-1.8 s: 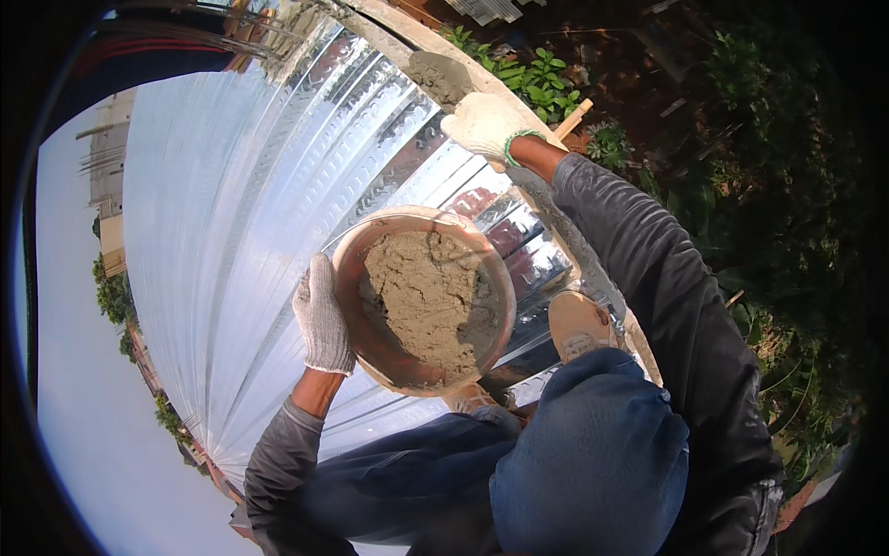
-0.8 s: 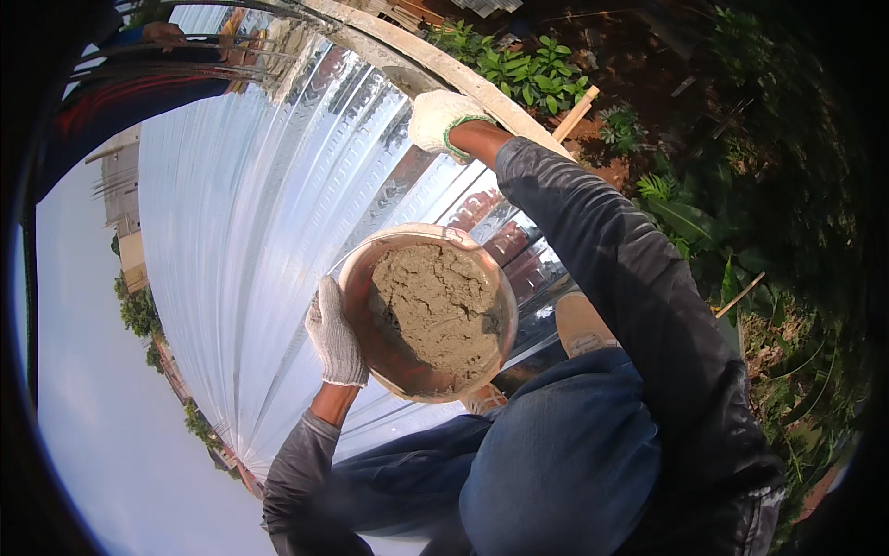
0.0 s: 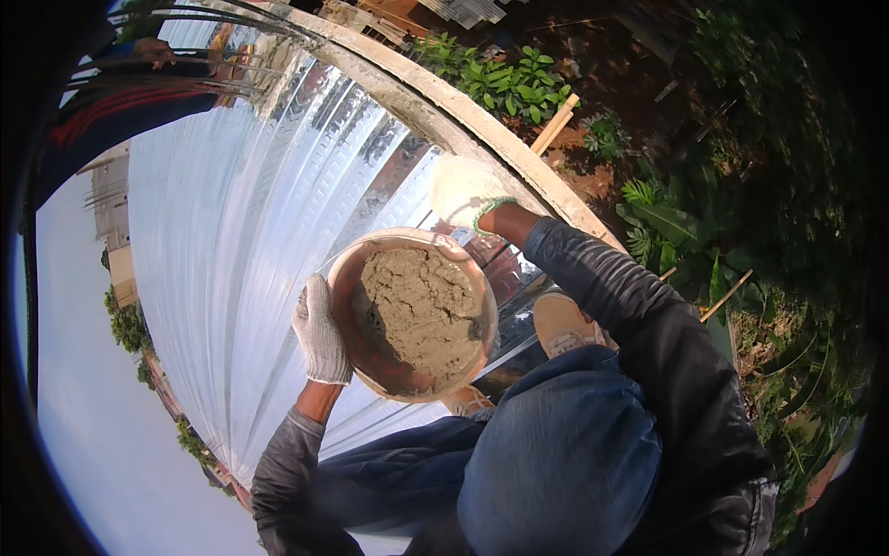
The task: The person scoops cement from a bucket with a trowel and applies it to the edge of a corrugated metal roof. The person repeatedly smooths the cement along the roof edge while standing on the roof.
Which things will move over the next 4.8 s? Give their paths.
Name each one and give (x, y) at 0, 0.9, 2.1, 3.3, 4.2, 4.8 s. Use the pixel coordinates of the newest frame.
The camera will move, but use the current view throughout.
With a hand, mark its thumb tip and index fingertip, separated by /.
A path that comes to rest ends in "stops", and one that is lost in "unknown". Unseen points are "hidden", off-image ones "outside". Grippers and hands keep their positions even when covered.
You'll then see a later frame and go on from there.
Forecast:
pointed trowel with wooden handle: (440, 150) (483, 306) (415, 113) (387, 101) (399, 120) (391, 90)
left hand: (316, 279)/(335, 278) (327, 267)/(347, 265) (318, 275)/(336, 285) (319, 284)/(336, 293) stops
right hand: (434, 197)/(436, 187) (560, 319)/(563, 292) (422, 159)/(444, 163) (405, 134)/(417, 128) (408, 161)/(421, 160) (411, 129)/(424, 128)

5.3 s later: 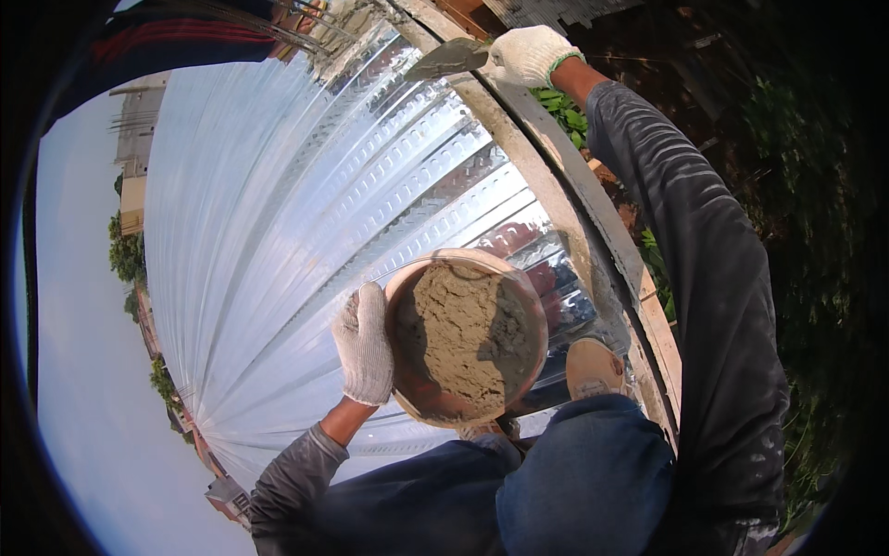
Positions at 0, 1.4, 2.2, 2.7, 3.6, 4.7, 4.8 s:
orange bucket of cement: (464, 338) (460, 336) (481, 345) (475, 341) (459, 341) (464, 339) (470, 337)
pointed trowel with wooden handle: (451, 60) (504, 127) (487, 114) (493, 117) (513, 347) (515, 396) (515, 377)
left hand: (372, 291)/(391, 297) (365, 288)/(380, 299) (401, 287)/(413, 300) (399, 280)/(410, 296) (395, 272)/(411, 286) (415, 272)/(427, 267) (410, 279)/(419, 269)
right hand: (495, 69)/(507, 59) (508, 178)/(520, 172) (488, 174)/(505, 169) (529, 165)/(533, 153) (598, 381)/(614, 350) (587, 432)/(583, 422) (600, 417)/(592, 399)

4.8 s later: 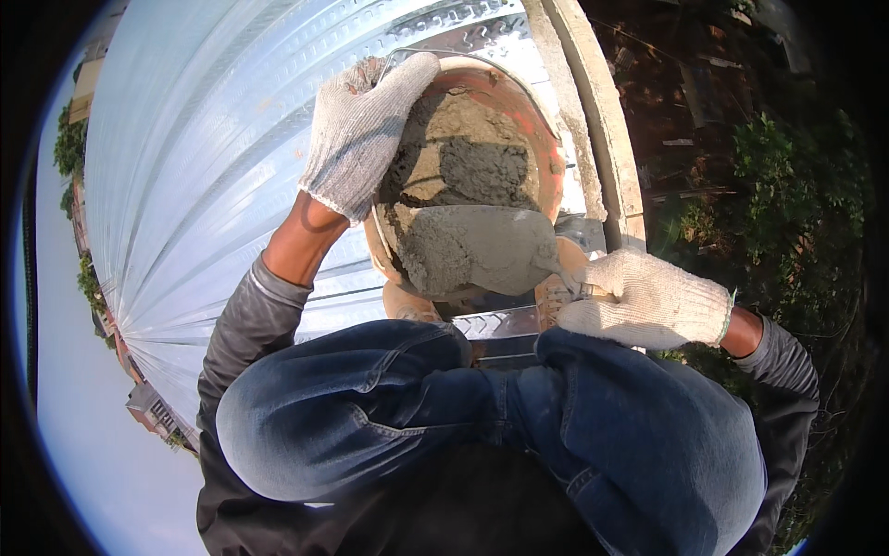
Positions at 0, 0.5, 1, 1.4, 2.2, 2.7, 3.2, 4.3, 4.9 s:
orange bucket of cement: (467, 175) (466, 187) (457, 190) (461, 188) (437, 186) (451, 185) (469, 190) (459, 194) (424, 196)
pointed trowel with wooden handle: (493, 250) (512, 140) (494, 166) (518, 196) (521, 228) (615, 177) (629, 210) (508, 215) (499, 246)
left hand: (420, 84)/(425, 85) (423, 90)/(428, 88) (399, 98)/(404, 93) (397, 92)/(403, 94) (342, 102)/(350, 105) (355, 98)/(364, 100) (376, 102)/(383, 95) (377, 109)/(382, 99) (326, 119)/(343, 126)
right hand: (589, 312)/(577, 293) (593, 239)/(576, 190) (576, 278)/(572, 261) (589, 279)/(600, 273) (595, 245)/(584, 217) (642, 276)/(652, 275) (679, 285)/(690, 286) (579, 291)/(587, 268) (589, 302)/(560, 281)

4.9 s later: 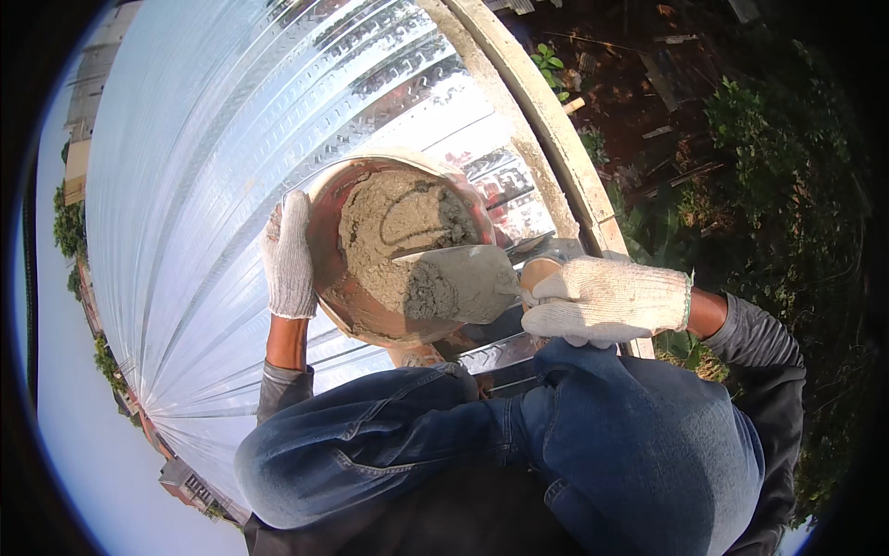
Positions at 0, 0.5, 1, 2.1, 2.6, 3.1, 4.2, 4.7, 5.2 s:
orange bucket of cement: (397, 249) (361, 259) (356, 260) (355, 262) (357, 266) (353, 268) (359, 265) stops
pointed trowel with wooden handle: (465, 284) (502, 70) (473, 82) (460, 41) (454, 27) (465, 53) (474, 119) (480, 97) (488, 58)
left hand: (296, 196)/(313, 198) (271, 227)/(289, 231) (270, 229)/(287, 230) (271, 228)/(286, 239) (270, 232)/(286, 243) (270, 234)/(287, 239) (265, 237)/(290, 237) (269, 265)/(294, 254) (270, 265)/(295, 254)
right hand: (559, 317)/(532, 303) (510, 136)/(519, 143) (442, 138)/(451, 130) (461, 106)/(467, 100) (455, 79)/(462, 87) (478, 113)/(484, 111) (448, 167)/(441, 171) (463, 155)/(451, 146) (482, 107)/(496, 130)

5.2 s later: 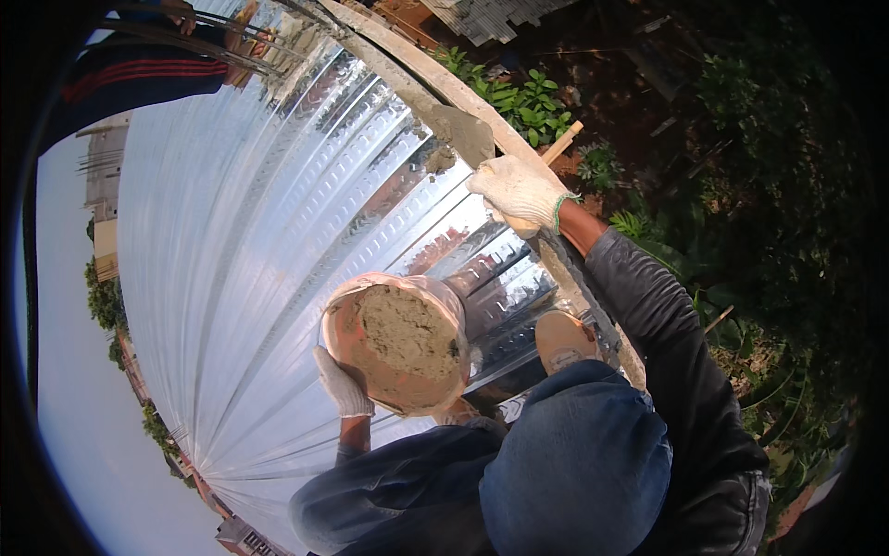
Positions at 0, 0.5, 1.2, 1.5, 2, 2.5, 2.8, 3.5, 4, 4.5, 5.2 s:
pointed trowel with wooden handle: (464, 135) (454, 125) (429, 121) (416, 102) (455, 163) (410, 102) (448, 143) (463, 161) (462, 191) (464, 170) (440, 155)
right hand: (470, 186)/(488, 203) (466, 181)/(486, 197) (439, 182)/(444, 175) (429, 146)/(433, 143) (444, 200)/(453, 181) (472, 108)/(469, 100) (516, 147)/(511, 137) (529, 156)/(526, 148) (523, 179)/(522, 164) (501, 139)/(503, 130) (505, 148)/(502, 131)

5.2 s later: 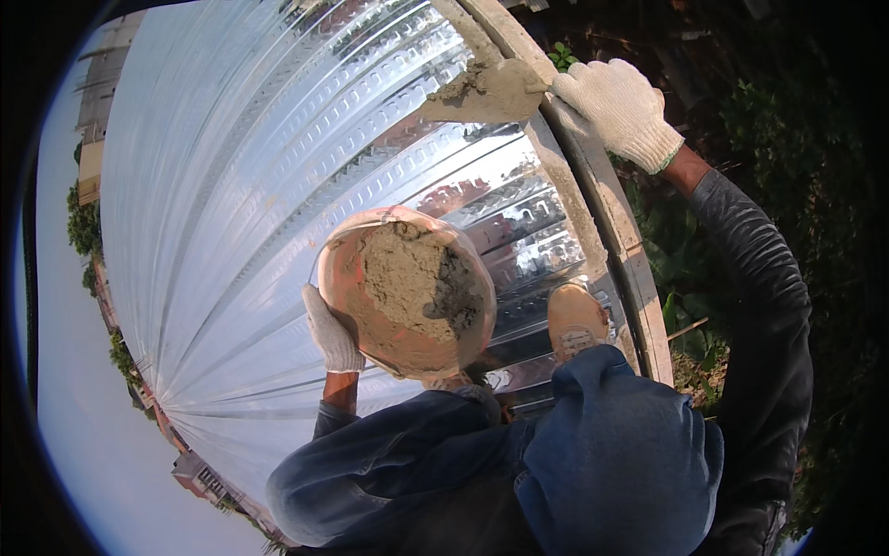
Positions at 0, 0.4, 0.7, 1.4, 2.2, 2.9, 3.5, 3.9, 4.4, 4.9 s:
orange bucket of cement: (406, 293) (406, 283) (397, 290) (388, 299) (389, 303) (378, 301) (376, 301) (381, 296) stops
pointed trowel with wooden handle: (493, 95) (438, 364) (409, 249) (503, 78) (491, 45) (488, 50) (518, 58) (498, 28) (472, 35) (501, 67)
left hand: (304, 289)/(331, 274) (307, 284)/(332, 270) (299, 287)/(321, 271) (296, 292)/(322, 276) (296, 296)/(317, 281) stops
right hand: (566, 106)/(567, 87) (527, 338)/(511, 329) (520, 273)/(509, 294) (511, 95)/(528, 125) (507, 42)/(530, 78) (500, 78)/(518, 98) (555, 106)/(568, 124) (502, 80)/(508, 80) (493, 88)/(498, 82) (522, 141)/(532, 129)

